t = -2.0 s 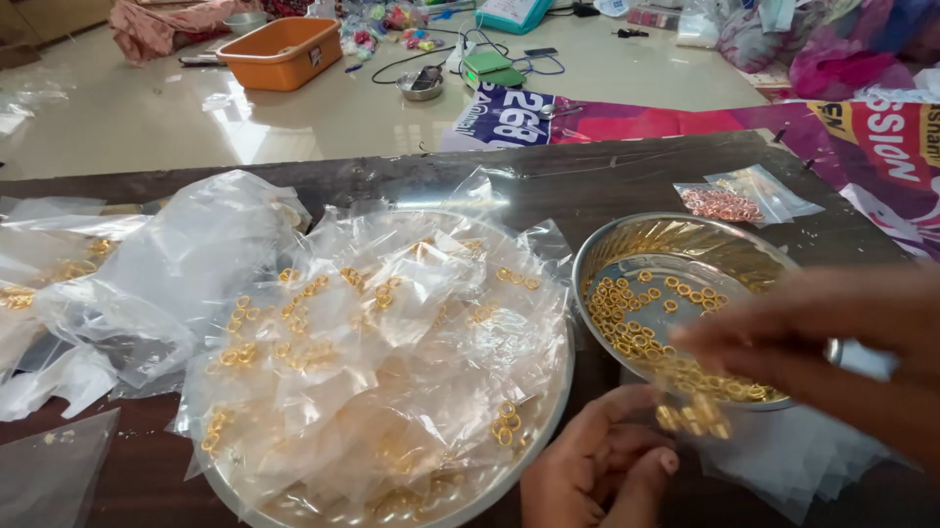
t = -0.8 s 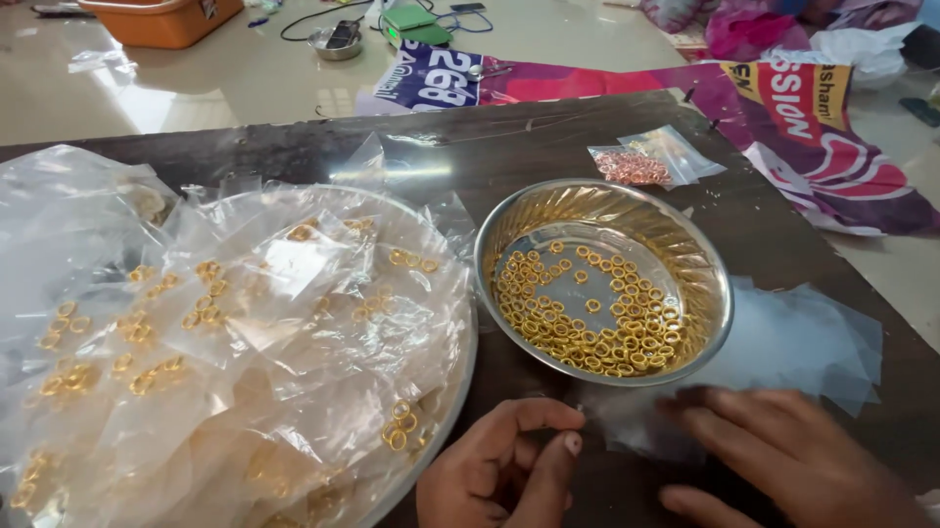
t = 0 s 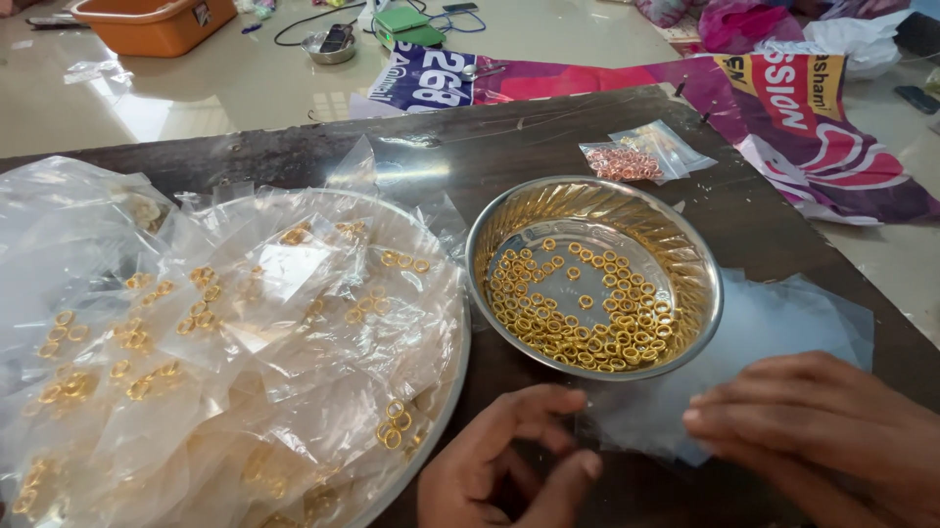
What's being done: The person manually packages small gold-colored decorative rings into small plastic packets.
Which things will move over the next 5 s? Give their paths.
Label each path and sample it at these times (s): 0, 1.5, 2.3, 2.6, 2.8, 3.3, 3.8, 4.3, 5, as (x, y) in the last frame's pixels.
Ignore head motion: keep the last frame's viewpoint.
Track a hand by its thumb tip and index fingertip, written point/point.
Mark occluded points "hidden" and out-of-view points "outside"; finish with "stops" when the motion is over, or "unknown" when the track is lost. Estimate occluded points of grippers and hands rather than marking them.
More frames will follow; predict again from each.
small clear plastic packet: (632, 419) (590, 431) (574, 404) (576, 396) (579, 399) (592, 401) (587, 403) (583, 398) (572, 396)
handful of gold rings: hidden (605, 242) (641, 295) (632, 276) (633, 294) (673, 344) (633, 339) (625, 356) (572, 402)
left hand: (592, 467)/(570, 393) (551, 428)/(541, 424) (554, 439)/(545, 413) (563, 437)/(550, 416) (559, 427)/(543, 415) (556, 427)/(544, 420) (558, 427)/(551, 418) (558, 429)/(545, 408) (549, 425)/(541, 406)
right hand: (730, 443)/(700, 407) (592, 205)/(579, 232) (618, 354)/(609, 352) (619, 310)/(616, 314) (634, 322)/(610, 330) (654, 382)/(630, 397) (627, 387)/(597, 379) (617, 381)/(594, 379) (627, 369)/(587, 365)

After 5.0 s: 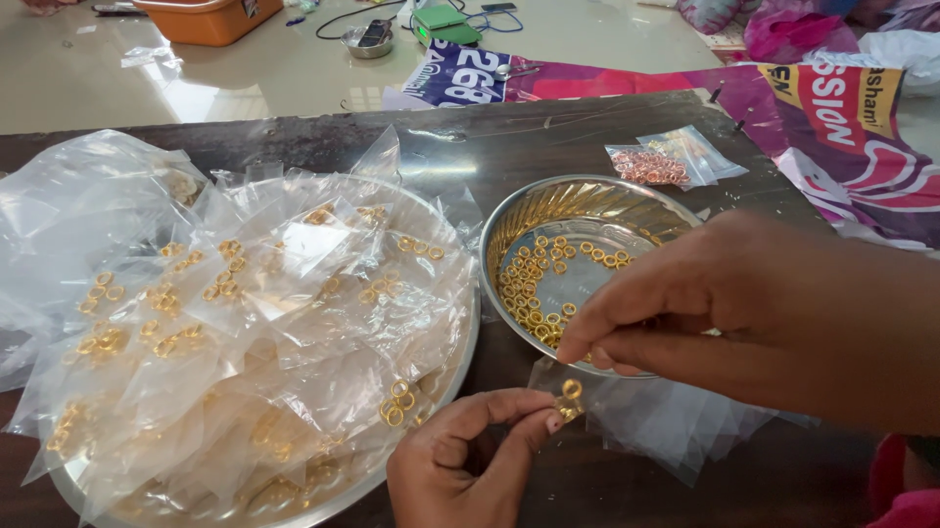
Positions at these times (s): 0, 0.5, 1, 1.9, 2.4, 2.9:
small clear plastic packet: (570, 393) (570, 402) (561, 397) (577, 412) (467, 265) hidden
handful of gold rings: (570, 399) (576, 417) (567, 416) (577, 428) (468, 272) hidden
left hand: (544, 419)/(538, 400) (541, 417)/(540, 390) (535, 416)/(533, 387) (547, 431)/(550, 415) (585, 457)/(581, 430) (566, 442)/(571, 423)
right hand: (622, 365)/(584, 360) (621, 346)/(585, 330) (679, 523)/(650, 474) (691, 368)/(670, 304) (464, 238)/(447, 222) (289, 257)/(224, 241)

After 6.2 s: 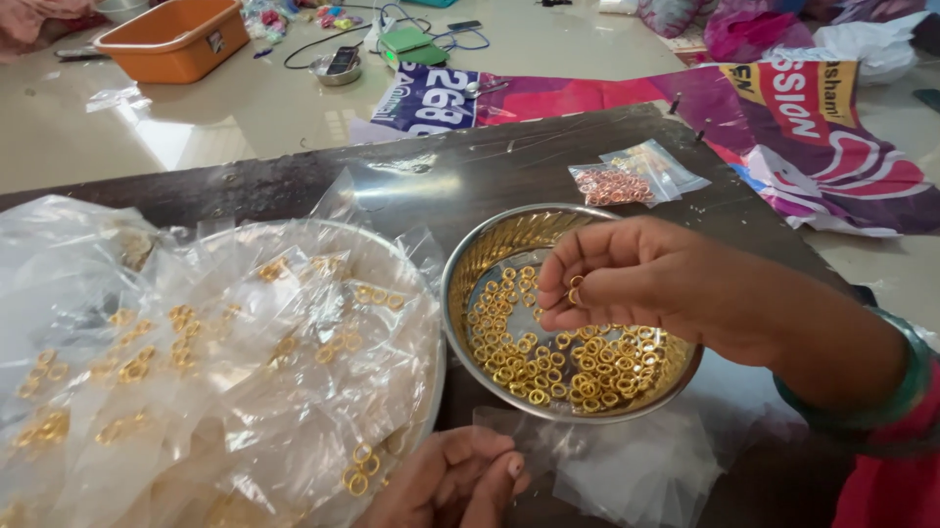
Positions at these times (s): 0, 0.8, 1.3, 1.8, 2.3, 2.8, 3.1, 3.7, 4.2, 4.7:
small clear plastic packet: (526, 439) (527, 439) (517, 460) (516, 452) (520, 467) (528, 460) (520, 481) (527, 492) stops
handful of gold rings: (576, 290) (557, 371) (512, 402) hidden hidden hidden (515, 453) (531, 483) (544, 508) (540, 516)
left hand: (503, 458)/(483, 434) (485, 461)/(474, 405) (488, 463)/(452, 394) (490, 461)/(444, 388) (497, 476)/(446, 369) (505, 472)/(453, 363) (511, 481)/(451, 358) (524, 495)/(443, 350) (519, 489)/(446, 355) (516, 485)/(436, 351)
right hand: (572, 293)/(548, 294) (539, 423)/(526, 422) (505, 459)/(480, 468) (521, 452)/(520, 447) (522, 457)/(539, 471) (539, 443)/(573, 454) (529, 484)/(568, 483) (508, 487)/(565, 496) (497, 475)/(524, 473) (489, 476)/(505, 465)

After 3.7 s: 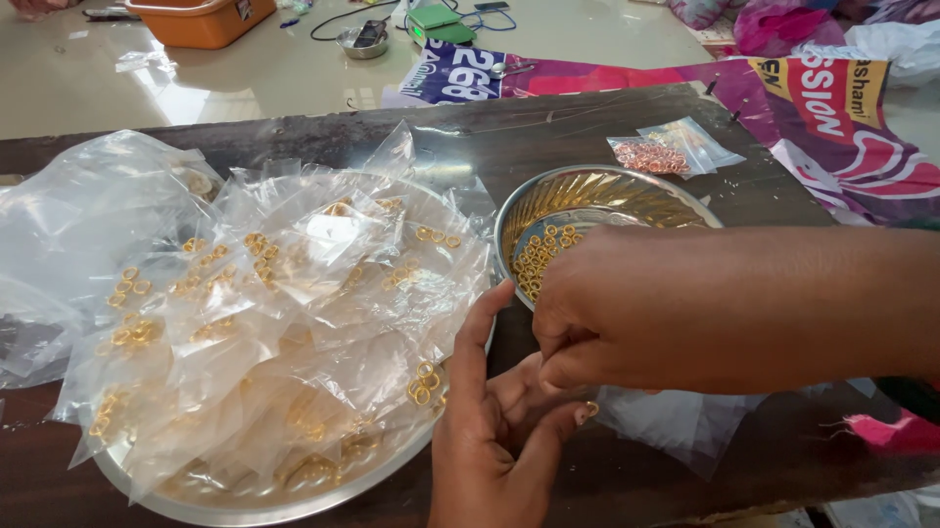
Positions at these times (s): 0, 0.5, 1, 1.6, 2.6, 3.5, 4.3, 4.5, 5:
small clear plastic packet: (573, 402) (573, 396) (575, 398) (563, 369) (548, 369) (534, 356) (532, 341) (531, 343) (537, 348)
handful of gold rings: (578, 392) (588, 416) (584, 421) (562, 383) (562, 392) (543, 369) (535, 351) stops
pinch of gold rings: hidden hidden hidden hidden hidden (584, 281) (554, 319) (539, 305) (530, 325)
left hand: (564, 413)/(492, 285) (557, 410)/(493, 290) (556, 405)/(484, 286) (548, 391)/(535, 328) (534, 377)/(530, 369) (517, 369)/(523, 357) (512, 354)/(503, 351) (513, 354)/(508, 358) (516, 359)/(507, 364)
right hand: (563, 387)/(612, 399) (554, 377)/(577, 377) (547, 376)/(559, 371) (598, 318)/(561, 281) (581, 312)/(565, 298) (591, 283)/(569, 283) (606, 318)/(577, 296) (587, 318)/(565, 296) (571, 332)/(538, 301)

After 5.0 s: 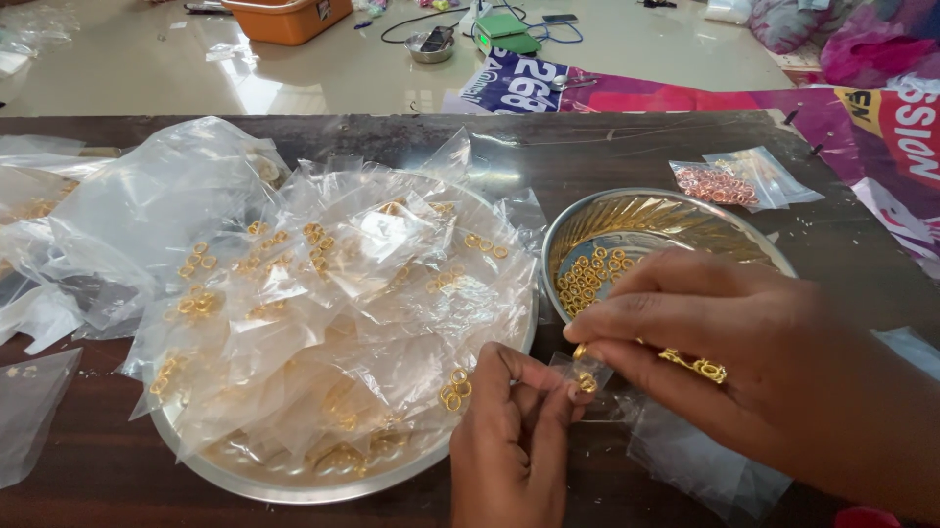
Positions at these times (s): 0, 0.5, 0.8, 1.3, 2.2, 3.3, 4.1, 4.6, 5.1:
small clear plastic packet: hidden hidden hidden hidden hidden (665, 434) (633, 403) (633, 403) (649, 416)
left hand: (558, 384)/(548, 387) (557, 391)/(554, 389) (560, 392)/(549, 387) (560, 393)/(545, 385) (610, 432)/(570, 421) (620, 444)/(600, 455) unknown
right hand: (624, 365)/(591, 329) (666, 276)/(646, 252) (623, 356)/(591, 291) (630, 363)/(587, 290) (368, 161)/(357, 152) (731, 513)/(741, 435) (744, 444)/(726, 419) (567, 463)/(565, 389) (762, 424)/(733, 377)

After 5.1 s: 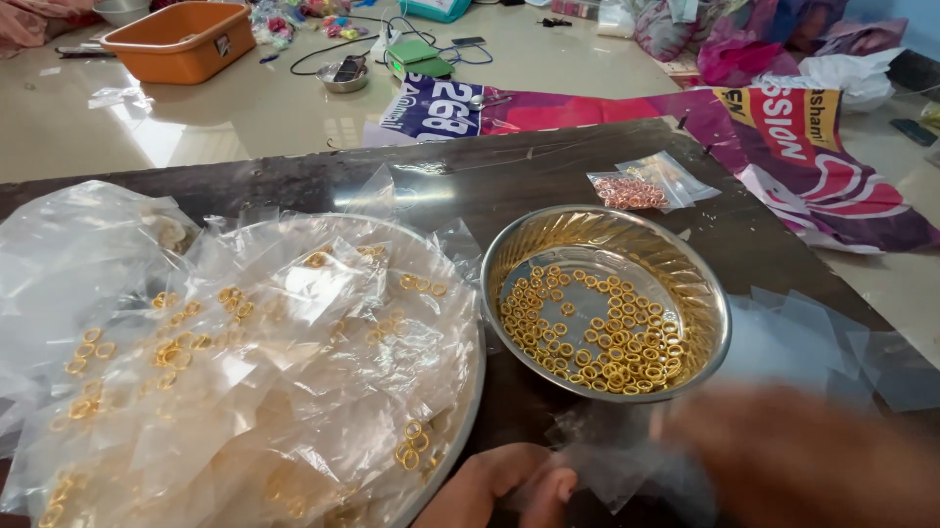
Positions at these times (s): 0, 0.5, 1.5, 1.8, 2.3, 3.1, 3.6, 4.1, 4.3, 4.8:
small clear plastic packet: (605, 455) (601, 448) (585, 440) (589, 445) (580, 444) (624, 457) (601, 461) (582, 446) (590, 436) (596, 449)
handful of gold rings: hidden (600, 336) (620, 283) (605, 285) (617, 318) (641, 380) (597, 445) (572, 421) (592, 412) (602, 443)
left hand: (564, 471)/(549, 460) (575, 478)/(557, 461) (532, 459)/(545, 436) (540, 446)/(549, 427) (552, 455)/(551, 436) (560, 456)/(560, 421) (560, 461)/(553, 410) (536, 446)/(537, 389) (539, 445)/(530, 387) (569, 462)/(547, 395)
right hand: (710, 436)/(677, 393) (604, 357)/(583, 328) (618, 255)/(587, 278) (602, 295)/(568, 293) (636, 328)/(613, 329) (631, 430)/(628, 425) (600, 444)/(607, 450) (601, 432)/(564, 421) (619, 410)/(568, 384) (616, 418)/(569, 384)

